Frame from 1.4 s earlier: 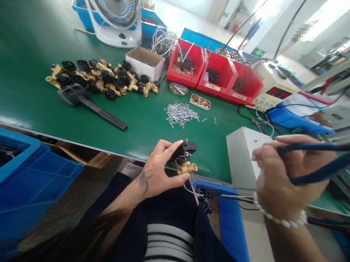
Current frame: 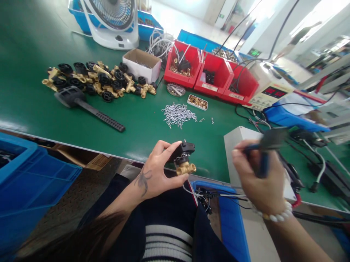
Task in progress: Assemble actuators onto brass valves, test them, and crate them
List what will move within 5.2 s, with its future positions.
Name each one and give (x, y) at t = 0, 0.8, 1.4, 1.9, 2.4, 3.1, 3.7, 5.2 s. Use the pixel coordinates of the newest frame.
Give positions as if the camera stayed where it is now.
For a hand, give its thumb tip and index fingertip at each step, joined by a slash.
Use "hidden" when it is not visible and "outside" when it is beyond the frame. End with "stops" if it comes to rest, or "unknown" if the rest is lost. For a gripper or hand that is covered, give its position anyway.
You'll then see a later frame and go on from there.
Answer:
blue-handled cutting pliers: (265, 148) (195, 170) (284, 147) (207, 167) (279, 161) (247, 161) (229, 160) (263, 164)
left hand: (185, 173)/(182, 142) (190, 174)/(182, 158) (190, 175)/(183, 161) (188, 173)/(181, 161) (189, 174)/(181, 161) (188, 174)/(180, 162) (188, 172)/(180, 162) (188, 171)/(180, 152)
right hand: (230, 152)/(228, 149) (191, 173)/(185, 154) (232, 150)/(233, 144) (221, 166)/(213, 163) (240, 155)/(239, 149) unknown

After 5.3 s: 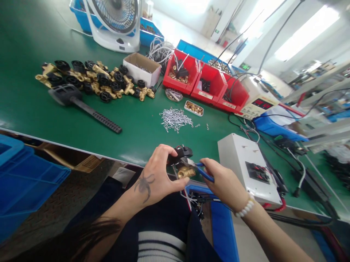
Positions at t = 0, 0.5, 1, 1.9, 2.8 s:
black actuator with brass valve: (183, 161) (182, 161) (183, 161) (183, 161) (211, 175)
blue-handled cutting pliers: (198, 168) (238, 166) (212, 168) (214, 157) hidden
left hand: (184, 176)/(177, 157) (184, 177)/(177, 158) (184, 177)/(177, 158) (184, 177)/(176, 158) (203, 178)/(208, 183)
right hand: (217, 166)/(209, 162) (224, 160)/(220, 156) (223, 160)/(216, 157) (204, 160)/(206, 155) (216, 179)/(211, 156)

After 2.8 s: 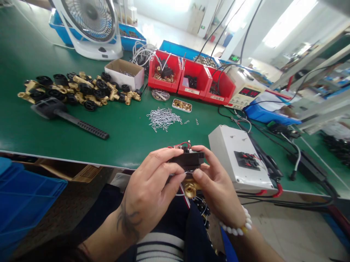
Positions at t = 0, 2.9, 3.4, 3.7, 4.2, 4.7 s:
black actuator with brass valve: (189, 166) (155, 139) (156, 140) (154, 141) (160, 149) (160, 164)
left hand: (180, 171)/(185, 174) (143, 131)/(153, 136) (143, 131)/(154, 135) (143, 131)/(154, 135) (147, 133)/(159, 133) (138, 150)/(153, 141)

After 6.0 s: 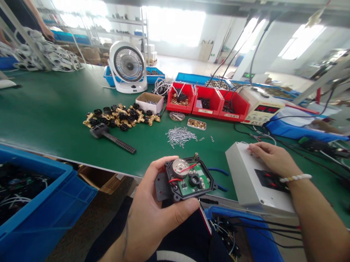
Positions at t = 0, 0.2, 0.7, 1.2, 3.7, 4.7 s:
black actuator with brass valve: (185, 180) (186, 181) (184, 173) (177, 169) hidden (179, 172)
white test cable with black connector: (271, 219) (271, 219) (271, 219) hidden hidden (255, 220)
left hand: (202, 194)/(177, 158) (202, 196)/(177, 159) (171, 162)/(182, 159) (162, 156)/(178, 156) unknown
right hand: (247, 144)/(249, 152) (246, 144)/(249, 152) (246, 146)/(249, 152) (244, 146)/(248, 151) (245, 146)/(248, 152) (211, 229)/(204, 221)

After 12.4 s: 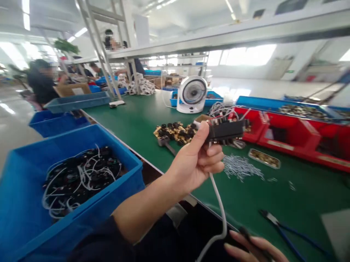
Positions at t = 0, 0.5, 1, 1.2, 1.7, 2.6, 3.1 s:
black actuator with white cable: (225, 131) (260, 186) (219, 176) stops
left hand: (201, 121)/(208, 147) (239, 175)/(251, 190) (214, 180)/(217, 197) (259, 240)/(249, 239) outside outside (297, 261)/(277, 245)

